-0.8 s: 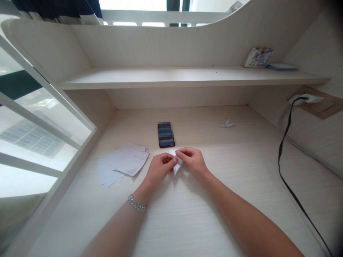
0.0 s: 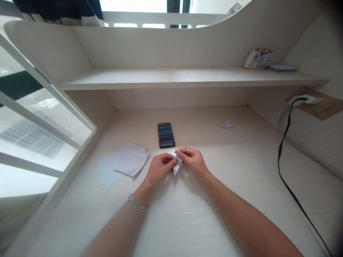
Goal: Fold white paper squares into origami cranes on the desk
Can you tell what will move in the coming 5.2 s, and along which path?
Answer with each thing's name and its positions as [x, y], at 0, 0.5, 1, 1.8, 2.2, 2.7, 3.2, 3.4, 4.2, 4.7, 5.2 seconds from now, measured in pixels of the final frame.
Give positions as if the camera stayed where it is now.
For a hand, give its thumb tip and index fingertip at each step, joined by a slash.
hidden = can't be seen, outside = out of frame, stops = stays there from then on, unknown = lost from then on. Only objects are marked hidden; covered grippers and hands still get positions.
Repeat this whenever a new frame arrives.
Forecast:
partly folded white paper crane: [177, 164] [174, 158] [175, 157] [175, 155] [176, 154] [177, 154] [177, 153] [178, 154] [178, 153] [176, 155] [175, 157]
left hand: [178, 161]/[178, 162] [173, 156]/[173, 154] [173, 157]/[172, 153] [177, 160]/[174, 152] [178, 160]/[175, 152] [179, 161]/[175, 152] [178, 160]/[176, 153] [179, 161]/[176, 152] [179, 160]/[176, 152] [175, 158]/[173, 151] [174, 157]/[172, 153]

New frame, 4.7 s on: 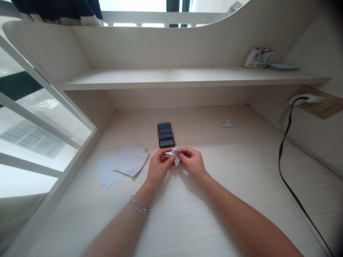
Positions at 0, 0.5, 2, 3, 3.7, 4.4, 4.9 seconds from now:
left hand: [175, 158]/[173, 151] [173, 157]/[172, 153] [175, 157]/[175, 157] [174, 158]/[175, 161] [172, 157]/[172, 158] [173, 158]/[170, 150] [170, 154]/[167, 150]
right hand: [177, 153]/[176, 152] [175, 156]/[174, 154] [178, 153]/[178, 149] [177, 154]/[177, 157] [171, 163]/[172, 160] [179, 152]/[177, 151] [176, 156]/[175, 155]

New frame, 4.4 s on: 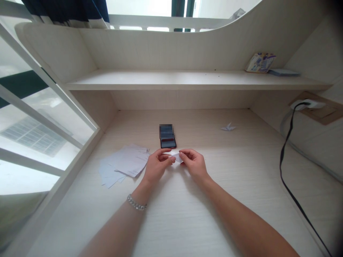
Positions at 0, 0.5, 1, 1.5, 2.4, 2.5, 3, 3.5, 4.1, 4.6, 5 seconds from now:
partly folded white paper crane: [177, 156] [173, 157] [176, 159] [175, 158] [176, 162] [175, 163] [176, 164] [177, 164] [176, 165] [178, 166] [176, 163]
left hand: [175, 159]/[172, 151] [172, 156]/[170, 151] [175, 158]/[175, 158] [175, 158]/[174, 157] [175, 157]/[176, 156] [176, 157]/[175, 156] [176, 157]/[176, 156] [177, 159]/[177, 157] [177, 159]/[173, 155] [178, 160]/[174, 156] [176, 158]/[172, 153]
right hand: [181, 154]/[180, 152] [179, 157]/[177, 157] [177, 159]/[177, 158] [174, 165]/[176, 158] [178, 158]/[176, 157] stops

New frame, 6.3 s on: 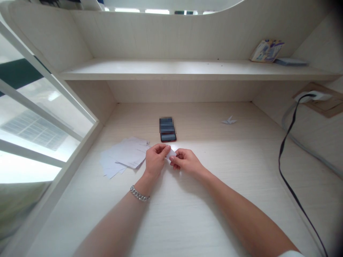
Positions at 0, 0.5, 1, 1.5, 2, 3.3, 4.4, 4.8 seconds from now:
partly folded white paper crane: [171, 153] [170, 157] [174, 155] [179, 156] [174, 148] [173, 154] [171, 149] [175, 150]
left hand: [171, 148]/[169, 148] [170, 146]/[170, 150] [175, 150]/[173, 148] [179, 156]/[178, 152] [175, 150]/[173, 144] [174, 150]/[175, 150] [173, 150]/[168, 144] [176, 151]/[173, 144]
right hand: [169, 157]/[174, 161] [172, 155]/[174, 159] [176, 151]/[178, 154] [180, 147]/[180, 149] [178, 149]/[176, 144] [179, 158]/[174, 157] [174, 157]/[179, 153] [178, 149]/[178, 153]

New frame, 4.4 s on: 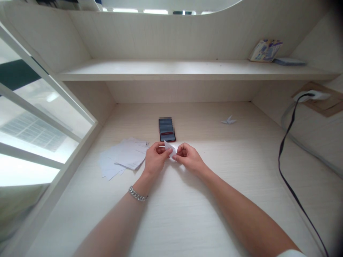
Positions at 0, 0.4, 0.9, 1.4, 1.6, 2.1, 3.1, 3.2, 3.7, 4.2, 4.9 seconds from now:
left hand: [172, 150]/[168, 144] [176, 151]/[172, 144] [176, 152]/[171, 145] [173, 149]/[173, 151] [170, 146]/[170, 149] [167, 145]/[168, 146] [174, 151]/[173, 147] [173, 150]/[172, 145] [175, 151]/[174, 145] [173, 152]/[172, 148] [173, 153]/[171, 147]
right hand: [174, 157]/[178, 153] [177, 149]/[178, 153] [176, 150]/[177, 156] [173, 155]/[175, 157] [171, 161]/[171, 158] [171, 161]/[170, 156] [179, 148]/[176, 150] [180, 148]/[178, 147] [178, 149]/[174, 146] [177, 150]/[178, 147] [176, 153]/[180, 151]

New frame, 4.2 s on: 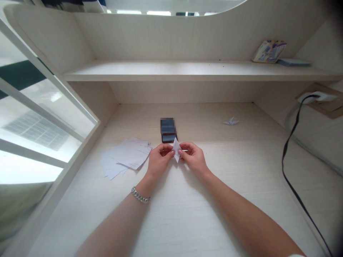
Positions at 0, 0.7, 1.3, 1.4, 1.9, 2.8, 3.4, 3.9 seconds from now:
right hand: [179, 151]/[179, 147] [177, 154]/[182, 152] [177, 153]/[179, 148] [177, 152]/[178, 145] [176, 154]/[175, 156] [174, 155]/[177, 160] [176, 156]/[177, 159] [178, 151]/[177, 157]

